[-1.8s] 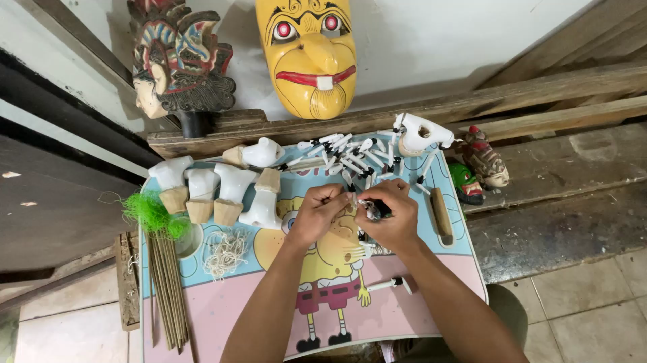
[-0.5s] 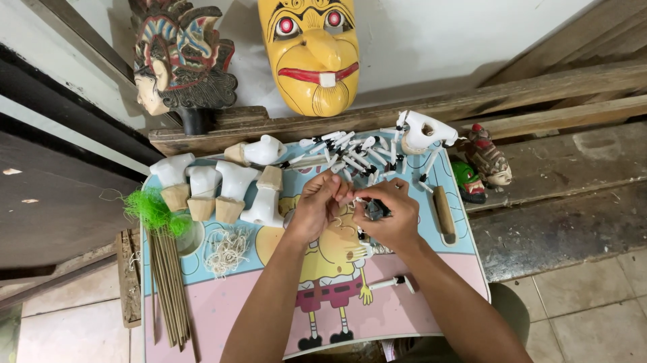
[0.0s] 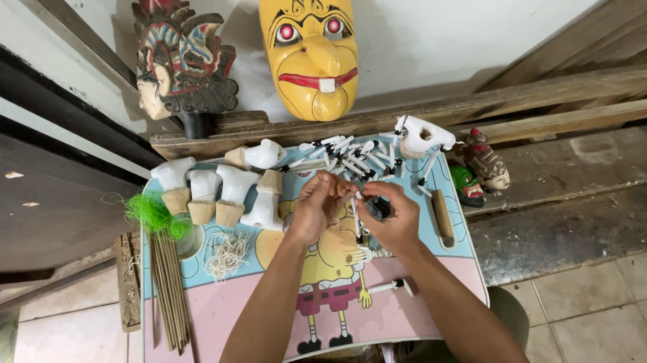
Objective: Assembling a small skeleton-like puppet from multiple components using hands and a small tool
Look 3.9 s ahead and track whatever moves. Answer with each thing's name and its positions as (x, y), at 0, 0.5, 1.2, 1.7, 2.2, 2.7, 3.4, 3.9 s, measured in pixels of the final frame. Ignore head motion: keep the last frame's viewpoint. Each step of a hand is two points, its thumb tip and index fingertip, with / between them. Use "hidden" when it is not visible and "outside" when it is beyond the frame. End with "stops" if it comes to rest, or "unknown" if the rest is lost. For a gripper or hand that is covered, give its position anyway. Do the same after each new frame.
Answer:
white jointed puppet arm: (361, 198) (361, 213) (368, 191) (372, 207) (380, 206) (379, 198) (375, 191) (365, 207)
white jointed puppet arm: (356, 210) (351, 197) (351, 197) (355, 202) (362, 199) (360, 201) (357, 202) (359, 226)
left hand: (326, 173)/(332, 193) (317, 169)/(328, 179) (311, 166)/(322, 176) (344, 186)/(333, 191) (350, 206)/(357, 188) (352, 198)/(351, 192) (349, 191)/(350, 193) (360, 206)/(360, 205)
right hand: (357, 201)/(363, 188) (349, 218)/(359, 195) (379, 188)/(373, 189) (378, 195)/(375, 196) (383, 192)/(379, 194) (386, 185)/(383, 186) (375, 200)/(368, 182) (358, 217)/(362, 190)

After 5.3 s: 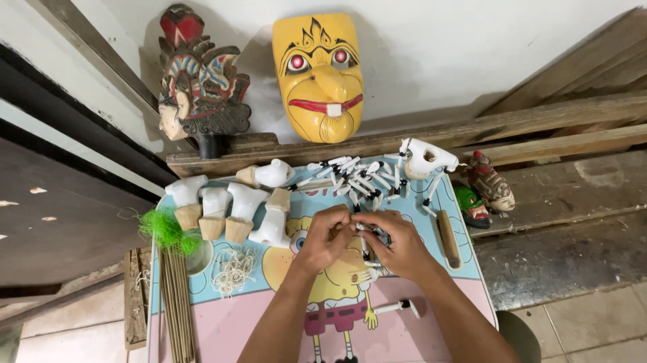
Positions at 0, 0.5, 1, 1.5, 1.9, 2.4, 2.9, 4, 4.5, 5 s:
white jointed puppet arm: (364, 227) (364, 227) (367, 222) (377, 212) (372, 215) (369, 217) (365, 222) (374, 222) (365, 220) (362, 219)
white jointed puppet arm: (364, 245) hidden hidden hidden hidden hidden hidden (364, 240) (358, 228) hidden
short white string: hidden hidden hidden hidden hidden hidden hidden (363, 221) (351, 213) (352, 214)
left hand: (356, 227)/(340, 238) (362, 229)/(339, 240) (359, 220)/(338, 236) (349, 211)/(351, 183) (355, 221)/(359, 196) (363, 217)/(366, 213) (360, 224)/(355, 233) (360, 225)/(345, 237) (347, 207)/(348, 225) (345, 205)/(339, 225)
right hand: (364, 232)/(353, 218) (361, 232)/(358, 218) (368, 227)/(364, 217) (375, 217)/(374, 203) (370, 219)/(374, 205) (365, 223)/(369, 202) (365, 225)/(361, 208) (371, 228)/(370, 216) (365, 223)/(363, 209) (369, 223)/(366, 216)

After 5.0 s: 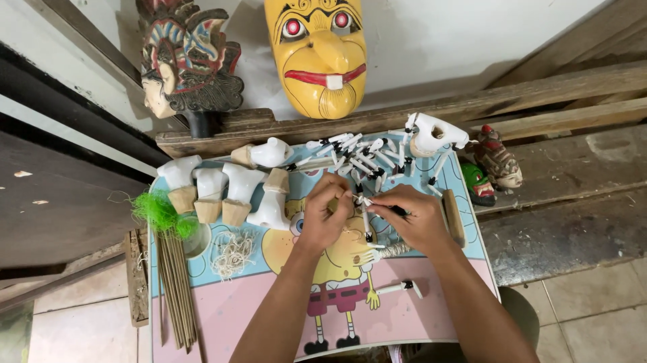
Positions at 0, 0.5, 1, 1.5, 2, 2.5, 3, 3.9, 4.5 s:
white jointed puppet arm: (366, 202) (366, 207) (372, 203) (378, 200) (373, 202) (374, 205) (373, 215) (377, 216) (372, 209)
short white string: (355, 197) (358, 198) (366, 201) (371, 199) (362, 199) hidden hidden hidden hidden
left hand: (348, 187)/(342, 208) (350, 186)/(340, 209) (364, 199)/(355, 193) (368, 200)/(370, 195) (362, 203)/(367, 191) (359, 198)/(363, 201) (361, 212)/(347, 221) (364, 209)/(345, 225) (357, 198)/(350, 215)

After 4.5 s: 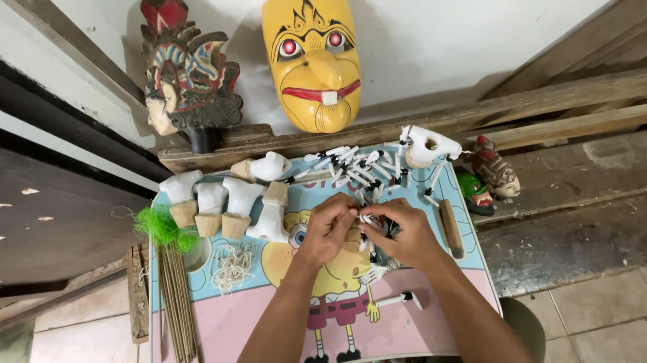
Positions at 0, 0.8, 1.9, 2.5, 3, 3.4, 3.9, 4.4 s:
white jointed puppet arm: (369, 219) (387, 227) (386, 204) (361, 216) (356, 212) (360, 212) (366, 209) (382, 210)
left hand: (354, 207)/(348, 225) (361, 207)/(343, 228) (350, 199)/(338, 220) (349, 196)/(336, 217) (346, 194)/(334, 215) (348, 195)/(335, 215) (352, 196)/(339, 217) (357, 201)/(342, 221)
right hand: (366, 226)/(362, 211) (388, 208)/(371, 211) (372, 208)/(372, 192) (368, 214)/(371, 215) (359, 221)/(369, 205) (353, 223)/(363, 205) (372, 213)/(368, 207) (367, 213)/(367, 203)

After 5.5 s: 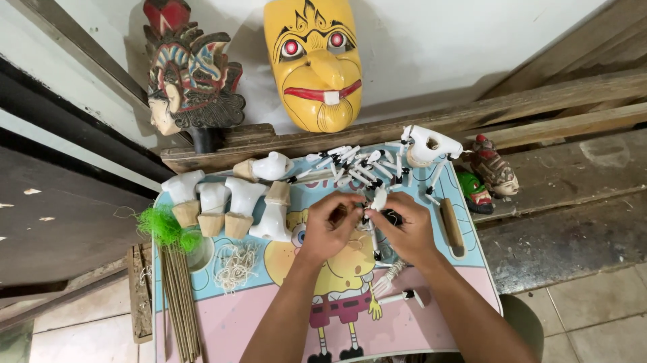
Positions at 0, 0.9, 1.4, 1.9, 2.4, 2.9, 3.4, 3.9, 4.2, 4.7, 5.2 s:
white jointed puppet arm: (369, 226) (372, 241) (370, 239) (373, 237) (376, 229) (373, 227) (376, 226) (374, 225) (370, 229) stops
short white string: hidden (368, 222) (369, 221) (370, 219) (372, 216) (376, 210) (371, 207) (371, 209) (364, 216) stops
left hand: (363, 209)/(363, 201) (364, 221)/(334, 232) (364, 219)/(333, 233) (362, 216)/(335, 236) (370, 229)/(366, 214) (370, 213)/(368, 205) (363, 205)/(368, 204) (363, 212)/(364, 210) (360, 214)/(362, 220) (355, 210)/(362, 218) (363, 218)/(358, 223)
right hand: (370, 212)/(371, 208) (371, 225)/(375, 223) (370, 229)/(373, 224) (370, 223)/(377, 217) (374, 213)/(374, 207) (376, 211)/(376, 207) (377, 210)/(379, 209) (374, 209)/(380, 206) (371, 215)/(374, 211) stops

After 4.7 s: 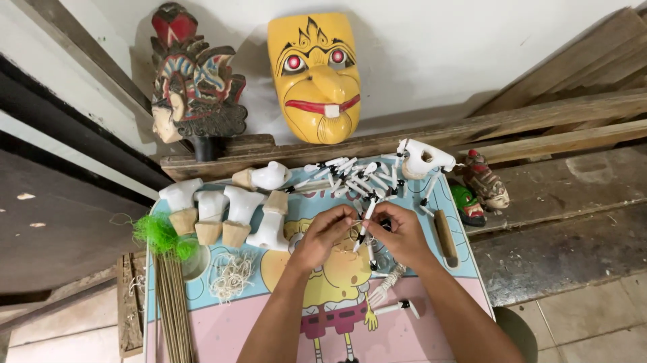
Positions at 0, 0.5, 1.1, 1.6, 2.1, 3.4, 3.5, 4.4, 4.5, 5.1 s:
white jointed puppet arm: (371, 209) (372, 209) (372, 212) (385, 201) (381, 202) (377, 204) (381, 201) (394, 193) (392, 193) (383, 193)
white jointed puppet arm: (361, 237) (363, 239) (368, 241) (374, 231) (368, 229) (367, 231) (368, 227) stops
short white string: (359, 222) (357, 222) (356, 223) (364, 214) (362, 212) (361, 215) (363, 213) (374, 208) (371, 209) (366, 207)
left hand: (351, 219)/(358, 227) (359, 227)/(354, 232) (354, 226)/(350, 230) (358, 224)/(358, 213) (354, 210)/(355, 199) (356, 216)/(354, 210) (342, 208)/(343, 204) (342, 215)/(354, 210) (349, 215)/(363, 202) (356, 213)/(358, 206)
right hand: (366, 223)/(368, 222) (367, 226)/(372, 223) (368, 227)/(373, 224) (378, 214)/(381, 209) (372, 218)/(374, 214) (368, 216)/(372, 214) (371, 216)/(375, 212) (380, 204)/(386, 196) (377, 206)/(382, 199) (374, 211)/(375, 200)

